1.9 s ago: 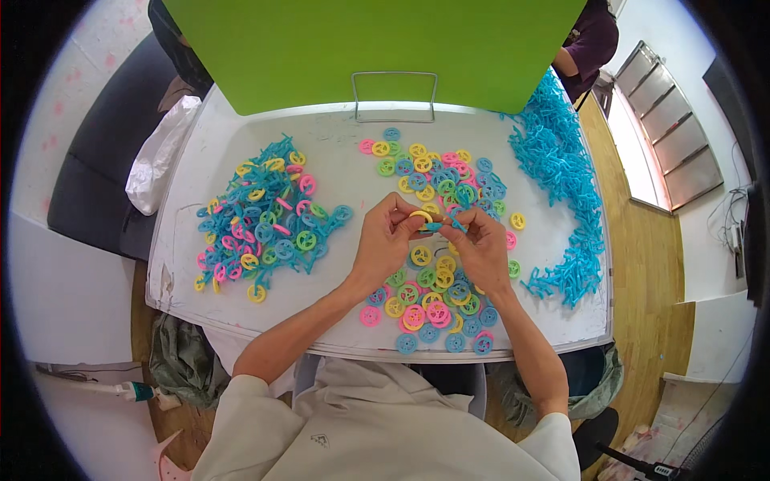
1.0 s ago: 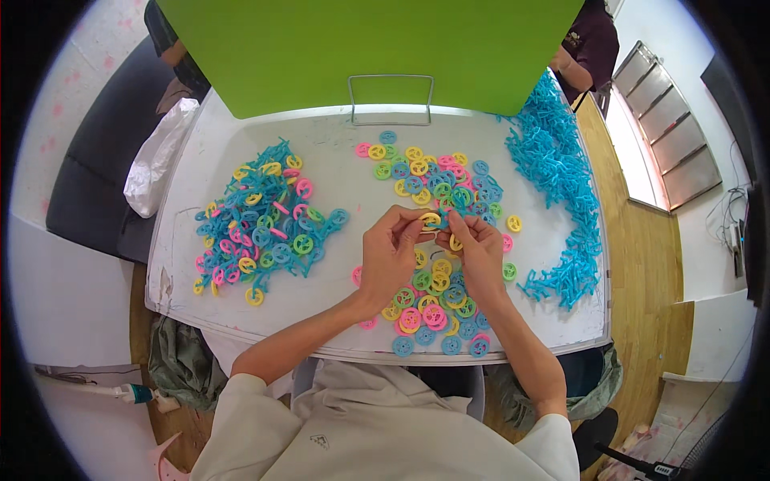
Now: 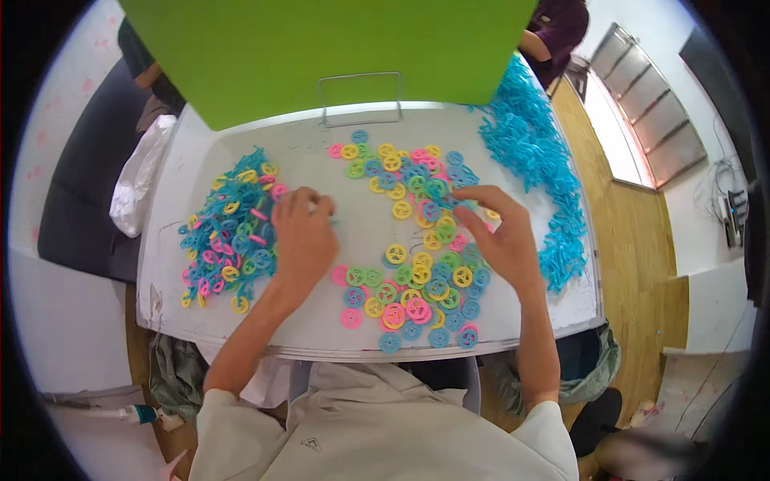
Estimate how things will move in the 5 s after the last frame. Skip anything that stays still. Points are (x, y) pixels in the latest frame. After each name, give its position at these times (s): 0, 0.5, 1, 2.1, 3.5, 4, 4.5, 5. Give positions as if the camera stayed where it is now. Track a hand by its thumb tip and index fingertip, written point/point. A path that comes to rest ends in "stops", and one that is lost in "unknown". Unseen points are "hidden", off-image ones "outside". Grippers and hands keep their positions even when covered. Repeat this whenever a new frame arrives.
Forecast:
blue toy bicycle frame: hidden hidden (524, 261) (400, 202) (406, 210) (410, 205) stops
green toy wheel: hidden hidden hidden (376, 203) (378, 206) (386, 204) (390, 211) (394, 211)
left hand: (322, 221)/(333, 202) (277, 248)/(281, 223) (287, 263)/(292, 241) (377, 196)/(379, 198) (380, 202)/(379, 202) (382, 201)/(386, 194) (375, 209)/(387, 198) (381, 212)/(389, 200)
right hand: (462, 213)/(458, 194) (528, 275)/(533, 255) (516, 262)/(528, 252) (412, 201)/(408, 190) (406, 216)/(402, 211) (405, 211)/(403, 206) (409, 204)/(403, 209) (409, 203)/(405, 212)

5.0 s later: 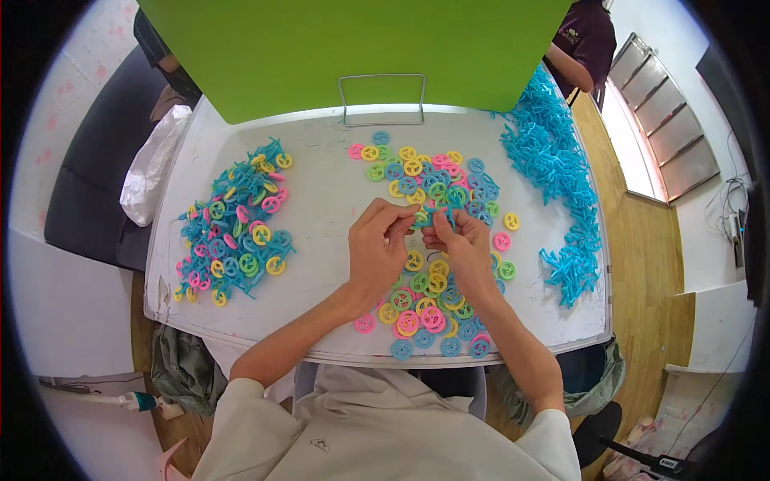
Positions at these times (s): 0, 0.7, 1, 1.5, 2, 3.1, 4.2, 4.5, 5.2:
blue toy bicycle frame: (440, 218) (444, 199) (461, 201) (468, 205) (435, 222) (433, 222) hidden hidden (304, 222)
green toy wheel: (420, 219) (426, 206) (443, 212) hidden hidden (429, 247) hidden hidden (292, 235)
green toy wheel: hidden hidden hidden (381, 220) (406, 220) (414, 212) (331, 206) (309, 205) (309, 205)
blue toy bicycle frame: hidden hidden hidden hidden hidden hidden hidden (560, 250) (454, 215)
left hand: (406, 219)/(416, 208) (407, 218)/(419, 207) (413, 234)/(410, 219) (405, 238)/(398, 228) (404, 217)/(399, 218) (404, 212)/(411, 198) (296, 190)/(301, 194) (362, 228)/(365, 217) (416, 217)/(415, 218)
right hand: (435, 212)/(430, 221) (442, 205)/(438, 187) (459, 203)/(458, 177) (448, 203)/(444, 190) (421, 231)/(423, 220) (429, 219)/(431, 212) (542, 234)/(548, 213) (549, 255)/(557, 240) (452, 219)/(452, 206)

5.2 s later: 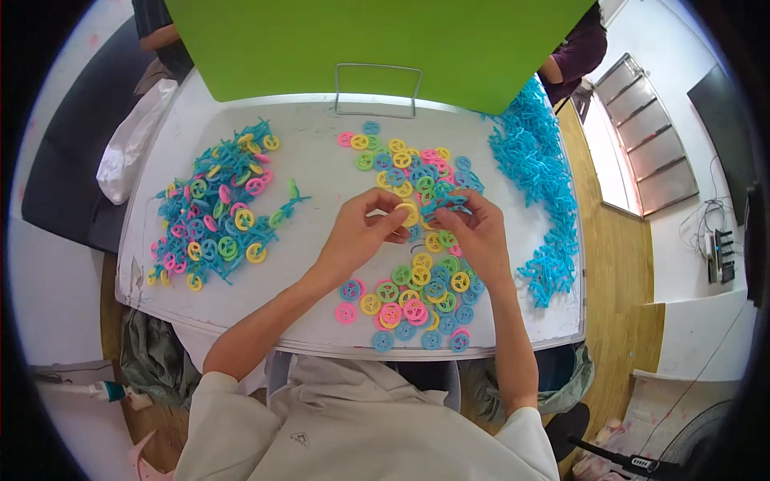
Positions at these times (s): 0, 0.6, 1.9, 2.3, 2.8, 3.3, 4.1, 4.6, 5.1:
blue toy bicycle frame: (440, 209) (417, 220) (425, 217) (423, 217) (425, 216) (426, 213) (454, 204) (443, 225) (436, 219)
yellow toy wheel: (405, 214) (393, 217) (405, 217) (407, 217) (410, 213) (404, 214) (432, 217) (449, 219) hidden
left hand: (403, 209)/(402, 210) (395, 213)/(392, 211) (393, 219)/(406, 204) (386, 224)/(405, 202) (389, 221)/(412, 200) (393, 216)/(406, 202) (395, 224)/(409, 205) (402, 207)/(408, 201) (405, 214)/(404, 214)
right hand: (438, 213)/(439, 201) (416, 231)/(417, 211) (424, 215)/(426, 223) (426, 216)/(428, 222) (428, 215)/(423, 215) (423, 213)/(425, 217) (454, 200)/(440, 182) (421, 218)/(424, 207) (419, 224)/(422, 215)

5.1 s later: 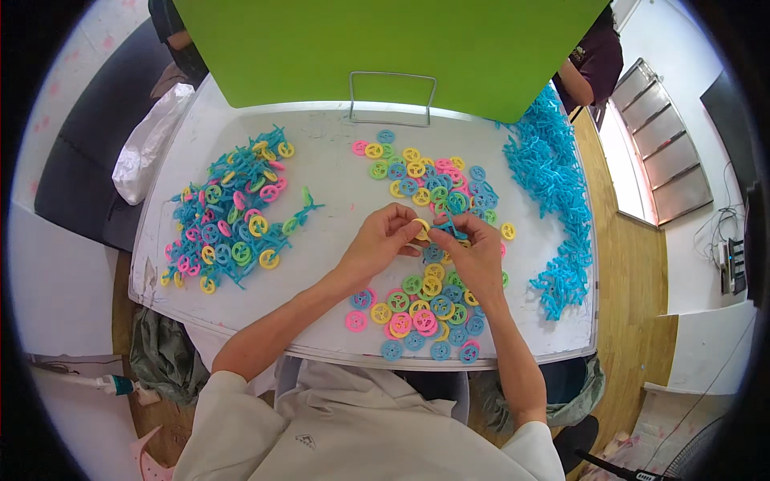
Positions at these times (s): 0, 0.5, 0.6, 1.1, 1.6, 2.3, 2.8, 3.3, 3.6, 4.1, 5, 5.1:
blue toy bicycle frame: (450, 228) (439, 229) (438, 229) (439, 229) (432, 235) (440, 226) (378, 226) (312, 227) stops
yellow toy wheel: (420, 230) (408, 229) (410, 228) (419, 229) (416, 223) (421, 224) (368, 216) (314, 209) stops
pink toy wheel: hidden hidden hidden hidden hidden hidden (354, 267) (361, 271) (394, 234) (404, 225) (410, 229) (411, 229)
blue toy bicycle frame: hidden hidden hidden hidden hidden hidden hidden (554, 250) (508, 219) (433, 234) (438, 225) (439, 225)
left hand: (419, 224)/(418, 224) (407, 224)/(403, 222) (408, 222)/(404, 219) (412, 225)/(422, 212) (409, 218)/(419, 208) (412, 216)/(421, 211) (312, 187)/(321, 189) (356, 270)/(362, 260) (391, 242)/(389, 229) (410, 219)/(405, 223) (395, 228)/(425, 210) (393, 230)/(424, 211)
right hand: (433, 233)/(436, 225) (420, 236)/(429, 216) (421, 235)/(430, 210) (434, 237)/(437, 222) (430, 232)/(436, 231) (434, 232)/(439, 218) (545, 270)/(553, 250) (548, 254)/(557, 248) (500, 222)/(505, 206) (433, 240)/(427, 224) (426, 233)/(428, 218) (427, 230)/(427, 217)

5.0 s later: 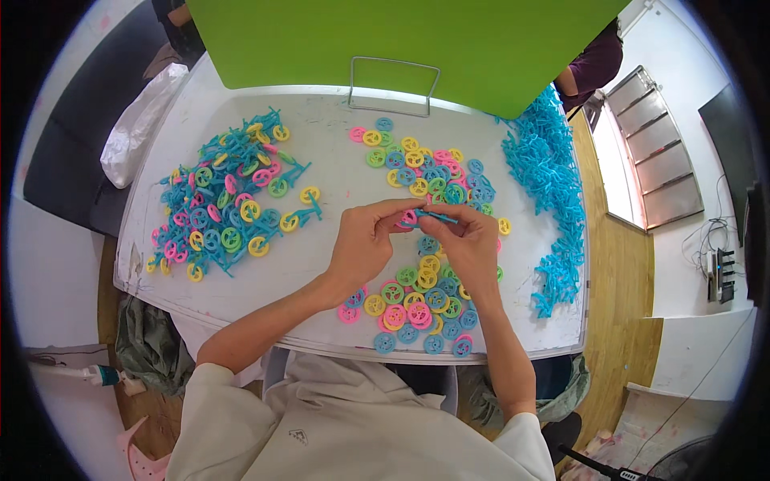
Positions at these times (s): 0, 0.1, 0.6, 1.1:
pink toy wheel: (408, 219) (409, 219) (411, 219) (409, 201)
blue toy bicycle frame: (436, 216) (437, 216) (438, 218) (441, 201)
right hand: (424, 224)/(425, 208) (425, 221)/(425, 208) (430, 216)/(426, 209) (431, 206)/(436, 191)

